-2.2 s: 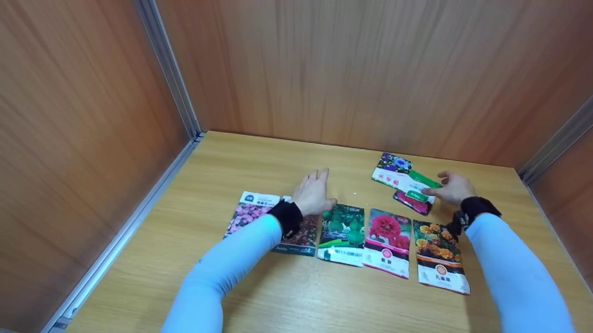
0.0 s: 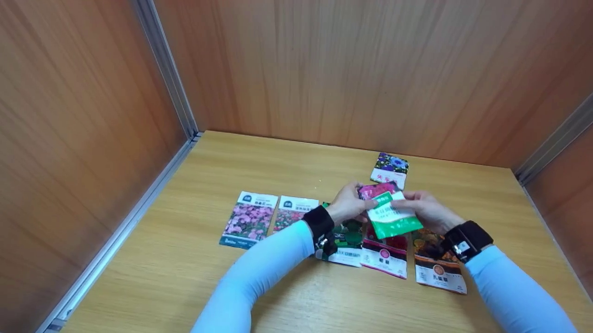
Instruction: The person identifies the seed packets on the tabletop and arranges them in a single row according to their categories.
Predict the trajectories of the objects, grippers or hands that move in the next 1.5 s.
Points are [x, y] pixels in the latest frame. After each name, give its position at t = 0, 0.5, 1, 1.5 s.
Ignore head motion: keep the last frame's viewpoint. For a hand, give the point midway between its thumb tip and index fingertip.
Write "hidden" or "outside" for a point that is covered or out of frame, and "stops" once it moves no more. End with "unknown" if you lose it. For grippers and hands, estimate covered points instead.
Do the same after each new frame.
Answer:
green seed packet with magenta flowers: [389, 209] [427, 212] [489, 239] [485, 255]
left hand: [369, 197] [359, 200] [340, 200] [324, 195]
right hand: [389, 201] [426, 208] [484, 234] [488, 253]

